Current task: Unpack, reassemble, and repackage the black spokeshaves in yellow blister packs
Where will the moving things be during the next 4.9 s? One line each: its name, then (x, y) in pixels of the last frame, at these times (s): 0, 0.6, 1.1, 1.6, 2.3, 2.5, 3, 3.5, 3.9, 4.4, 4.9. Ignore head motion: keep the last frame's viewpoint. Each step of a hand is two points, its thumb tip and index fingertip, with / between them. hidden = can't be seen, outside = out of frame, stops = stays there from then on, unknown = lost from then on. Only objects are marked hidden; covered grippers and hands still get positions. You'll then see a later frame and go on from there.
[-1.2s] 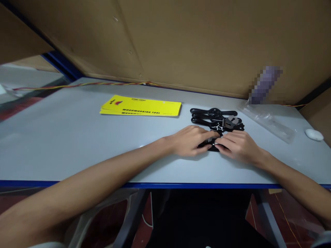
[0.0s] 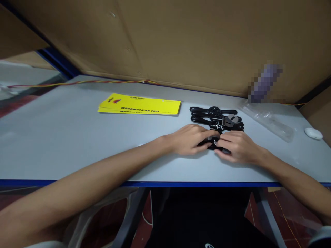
left hand: (210, 144)/(217, 136) (209, 144)/(216, 136) (210, 144)/(217, 136) (210, 144)/(216, 136) (206, 148)/(214, 137) (207, 148)/(215, 136) (208, 148)/(213, 138) (209, 150)/(211, 142) (209, 151)/(212, 142) (210, 149)/(210, 141) (212, 149)/(212, 139)
right hand: (215, 149)/(218, 149) (219, 144)/(216, 142) (220, 145)/(218, 144) (218, 144)/(214, 142) (222, 148)/(215, 141) (221, 148)/(217, 144) (221, 144)/(212, 143) (213, 144)/(215, 146) (220, 148)/(213, 144) (215, 142)/(216, 143) (218, 141)/(219, 142)

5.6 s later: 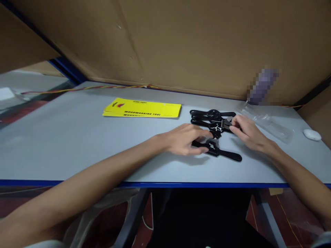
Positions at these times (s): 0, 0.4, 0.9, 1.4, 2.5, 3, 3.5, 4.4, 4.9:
slotted steel blade: hidden hidden hidden (214, 136) (208, 136) (205, 134) (205, 135) (212, 114) (211, 115)
left hand: (206, 148)/(212, 139) (201, 134)/(207, 136) (204, 137)/(210, 134) (208, 138)/(210, 136) (202, 140)/(207, 136) (202, 143)/(205, 135) (201, 142)/(203, 134) (215, 114)/(211, 111) (215, 116)/(216, 107)
right hand: (231, 125)/(236, 129) (221, 139)/(219, 135) (224, 131)/(222, 134) (230, 126)/(231, 129) (221, 133)/(222, 136) (228, 121)/(225, 126) (219, 122)/(220, 127) (226, 125)/(227, 123) (215, 142)/(207, 141)

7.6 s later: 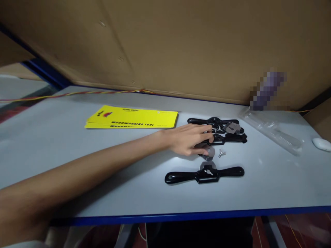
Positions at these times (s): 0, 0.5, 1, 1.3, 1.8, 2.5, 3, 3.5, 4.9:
black spokeshave: (217, 139) (217, 139) (217, 139) (217, 139) (217, 139) (217, 139) (214, 145) (212, 144) (215, 146)
slotted steel blade: (206, 152) (201, 154) (202, 152) (203, 154) (206, 151) (212, 137) stops
black cap plate: (243, 138) (243, 138) (243, 138) (240, 139) (236, 141) (231, 136) (221, 138) (212, 141) (217, 142)
silver thumb screw: (221, 153) (221, 153) (221, 153) (221, 153) (221, 153) (221, 153) (221, 153) (220, 152) (219, 141)
left hand: (207, 152)/(209, 144) (201, 154)/(208, 151) (197, 160)/(205, 151) (196, 158)/(207, 152) (200, 155)/(204, 150) (212, 138)/(210, 135) (208, 132)/(215, 128) (204, 136)/(206, 137) (212, 144)/(215, 137)

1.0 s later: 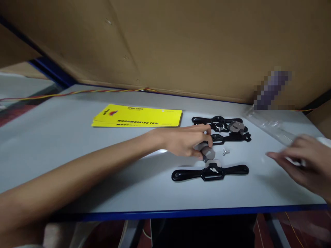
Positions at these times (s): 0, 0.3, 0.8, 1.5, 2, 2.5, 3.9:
slotted steel blade: (206, 151) (207, 152) (211, 150) (216, 135) stops
black cap plate: (246, 137) (244, 138) (240, 140) (235, 135) (225, 137) (216, 140) (220, 141)
silver thumb screw: (226, 152) (226, 152) (226, 152) (226, 152) (226, 152) (224, 150) (224, 140)
left hand: (202, 158)/(209, 150) (201, 156)/(212, 151) (205, 154)/(209, 149) (216, 137)/(214, 133) (213, 131)/(219, 127) (209, 135)/(211, 135) (216, 142)/(218, 136)
right hand: (266, 156)/(268, 154) (228, 140)/(230, 139) (231, 139)/(233, 141) (236, 137)/(229, 134) (227, 136)/(222, 130) (226, 151)/(221, 148) (228, 138)/(223, 138)

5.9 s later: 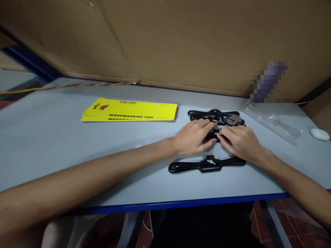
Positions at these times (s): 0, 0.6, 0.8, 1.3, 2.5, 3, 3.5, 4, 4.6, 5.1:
right hand: (220, 134)/(222, 138) (220, 137)/(213, 132) (219, 136)/(216, 132) (218, 137)/(221, 139) (223, 139)/(218, 139) (227, 138)/(221, 138) (223, 139)/(213, 135) (221, 135)/(215, 131) (220, 135)/(215, 131) (218, 136)/(218, 131)

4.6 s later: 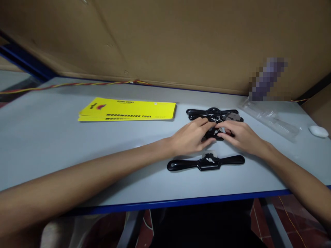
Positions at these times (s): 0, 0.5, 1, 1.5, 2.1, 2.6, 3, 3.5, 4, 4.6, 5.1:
black spokeshave: (214, 134) (214, 133) (214, 133) (215, 134) (215, 134) (213, 133) (213, 134) (211, 133) (214, 135) (212, 141) (212, 141)
slotted steel blade: (233, 117) (233, 117) (233, 117) (233, 117) (233, 117) (233, 117) (233, 117) (233, 117) hidden hidden (229, 107)
left hand: (214, 139)/(215, 128) (214, 139)/(215, 128) (214, 138)/(215, 128) (213, 139)/(212, 129) (213, 139)/(214, 126) (213, 138)/(214, 127) (213, 139)/(215, 127) (212, 137)/(213, 129) (212, 139)/(214, 128) (206, 118)/(206, 117) (221, 126)/(218, 114)
right hand: (219, 134)/(214, 129) (217, 134)/(217, 129) (215, 133)/(217, 128) (223, 135)/(223, 134) (223, 134)/(220, 132) (216, 132)/(220, 133) (217, 131)/(221, 140) (221, 130)/(218, 131) (220, 124)/(227, 127) (233, 118)/(228, 118) (230, 103)/(233, 110)

